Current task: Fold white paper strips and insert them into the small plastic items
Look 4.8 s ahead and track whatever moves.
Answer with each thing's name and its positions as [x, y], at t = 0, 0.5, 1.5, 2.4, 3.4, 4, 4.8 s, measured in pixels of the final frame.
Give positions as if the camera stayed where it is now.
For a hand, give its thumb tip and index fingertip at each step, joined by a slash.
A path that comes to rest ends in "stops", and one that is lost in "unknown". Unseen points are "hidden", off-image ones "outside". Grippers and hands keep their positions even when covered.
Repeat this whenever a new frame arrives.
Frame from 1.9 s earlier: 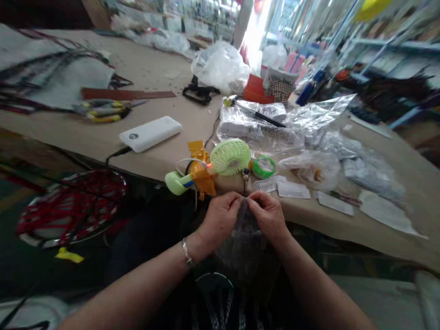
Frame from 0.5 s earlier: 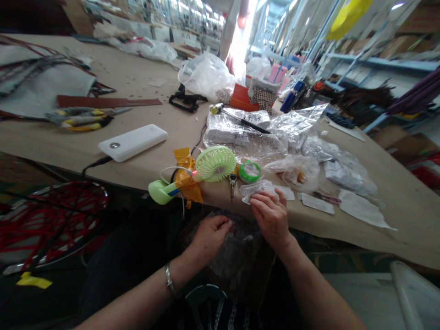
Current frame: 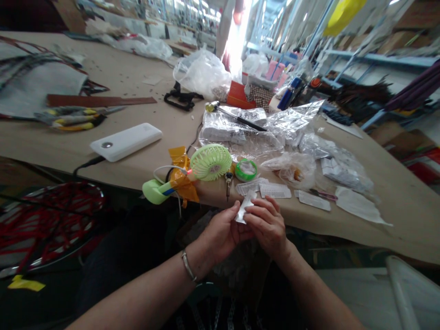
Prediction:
white printed paper strips: [245, 207] [248, 191] [248, 228] [246, 237] [245, 239] stops
left hand: [240, 204]/[251, 208] [245, 219]/[253, 224] [257, 215]/[259, 220] [253, 223]/[255, 227] [257, 227]/[257, 227] [252, 226]/[255, 229] [254, 225]/[253, 227]
right hand: [251, 219]/[243, 220] [251, 197]/[247, 198] [255, 244]/[247, 248] [271, 207]/[268, 198] [248, 246]/[243, 249] [302, 215]/[310, 201] [247, 242]/[240, 242]

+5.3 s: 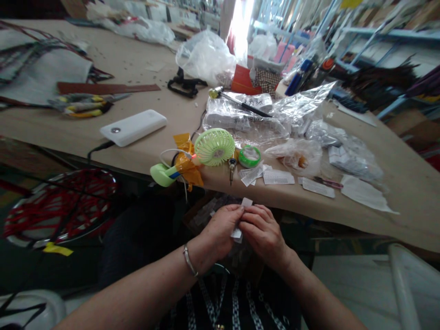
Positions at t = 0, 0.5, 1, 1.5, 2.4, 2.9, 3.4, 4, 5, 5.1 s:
white printed paper strips: [241, 221] [242, 226] [237, 226] [235, 227] [227, 201] [227, 199] [227, 198] [227, 204] hidden hidden
left hand: [250, 209]/[251, 211] [253, 214]/[256, 223] [248, 217]/[248, 222] [247, 218]/[247, 222] [230, 202]/[234, 206] [226, 191]/[230, 197] [226, 188]/[230, 195] [226, 194]/[231, 202] [223, 214]/[229, 217] [225, 215]/[230, 217]
right hand: [244, 228]/[237, 228] [250, 207]/[250, 210] [246, 212]/[242, 197] [244, 212]/[238, 199] [232, 198]/[234, 201] [233, 191]/[233, 194] [233, 189]/[233, 191] [233, 196]/[232, 199] [248, 189]/[246, 180] [248, 188]/[246, 182]

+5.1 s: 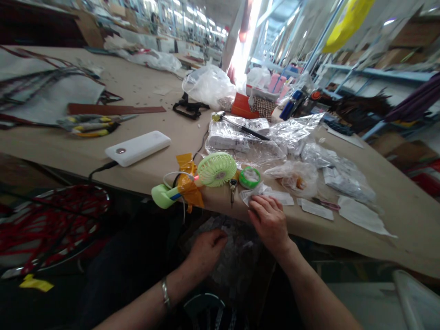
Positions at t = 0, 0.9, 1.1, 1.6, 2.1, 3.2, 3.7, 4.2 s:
white printed paper strips: [250, 195] [251, 231] [250, 233] [254, 232] [249, 237] [246, 239] [247, 241] [248, 249]
left hand: [225, 239]/[230, 241] [256, 222]/[258, 224] [255, 225]/[258, 228] [263, 227]/[262, 228] [257, 227]/[258, 228] [256, 229]/[254, 230] [257, 230]/[255, 233] [258, 235]/[260, 244]
right hand: [250, 210]/[248, 204] [264, 235]/[259, 224] [272, 215]/[271, 202] [262, 241]/[257, 241] [288, 227]/[293, 210] [250, 251]/[243, 252] [251, 254]/[244, 254] [255, 229]/[257, 232]

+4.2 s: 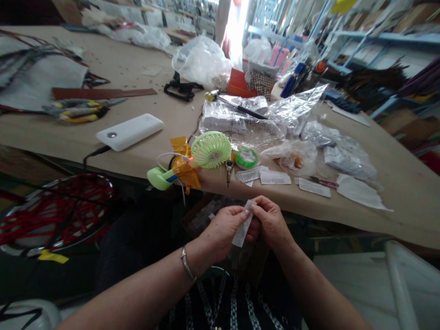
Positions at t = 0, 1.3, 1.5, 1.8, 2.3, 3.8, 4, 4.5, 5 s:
white printed paper strips: [243, 224] [238, 228] [237, 228] [235, 223] [229, 218] [233, 227] [231, 225] [227, 217] [226, 199]
left hand: [253, 211]/[255, 219] [254, 221]/[251, 226] [250, 220]/[249, 225] [248, 215]/[246, 220] [239, 208]/[240, 212] [244, 220]/[245, 225] [243, 216]/[241, 227] [237, 212]/[237, 223] [225, 194]/[229, 197]
right hand: [250, 206]/[253, 209] [246, 213]/[242, 199] [246, 213]/[244, 198] [246, 205]/[244, 205] [240, 207]/[241, 193] [244, 209]/[243, 205] [237, 207]/[239, 211] [233, 203]/[235, 206] [230, 193]/[231, 196]

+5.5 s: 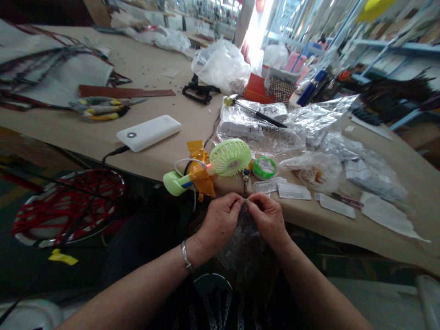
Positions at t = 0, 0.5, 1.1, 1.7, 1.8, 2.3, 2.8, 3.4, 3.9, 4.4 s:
white printed paper strips: hidden hidden [268, 185] [264, 203] [261, 213] [259, 228] [267, 230] [261, 233] [261, 236] [257, 232]
left hand: [242, 203]/[245, 209] [241, 199]/[245, 206] [234, 213]/[238, 209] [258, 209]/[264, 216] [260, 205]/[267, 211] [268, 216]/[270, 220] [275, 221]/[278, 222] [271, 222]/[275, 226] [269, 225]/[273, 228] [267, 225]/[268, 226]
right hand: [248, 203]/[248, 207] [248, 200]/[247, 203] [264, 202]/[264, 188] [267, 218]/[261, 216] [264, 230]/[257, 230] [288, 207]/[285, 198] [272, 241]/[266, 242] [306, 223]/[310, 205] [333, 221]/[327, 217] [259, 250]/[252, 251]

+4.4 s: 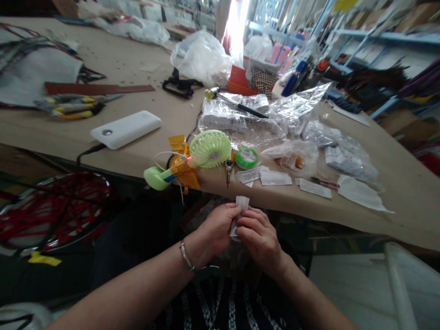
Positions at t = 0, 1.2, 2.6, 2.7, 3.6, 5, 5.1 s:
white printed paper strips: [239, 217] [240, 227] [230, 218] [230, 219] [233, 227] [224, 200] [225, 200]
left hand: [248, 211]/[249, 211] [250, 215]/[253, 221] [239, 209]/[243, 210] [238, 208]/[241, 210] [245, 217]/[247, 220] [224, 193]/[229, 198] [224, 192]/[229, 198]
right hand: [241, 233]/[234, 235] [249, 218]/[245, 202] [232, 241]/[242, 198] [230, 249]/[237, 204] [239, 236]/[248, 204] [231, 193]/[231, 196] [231, 192]/[231, 195]

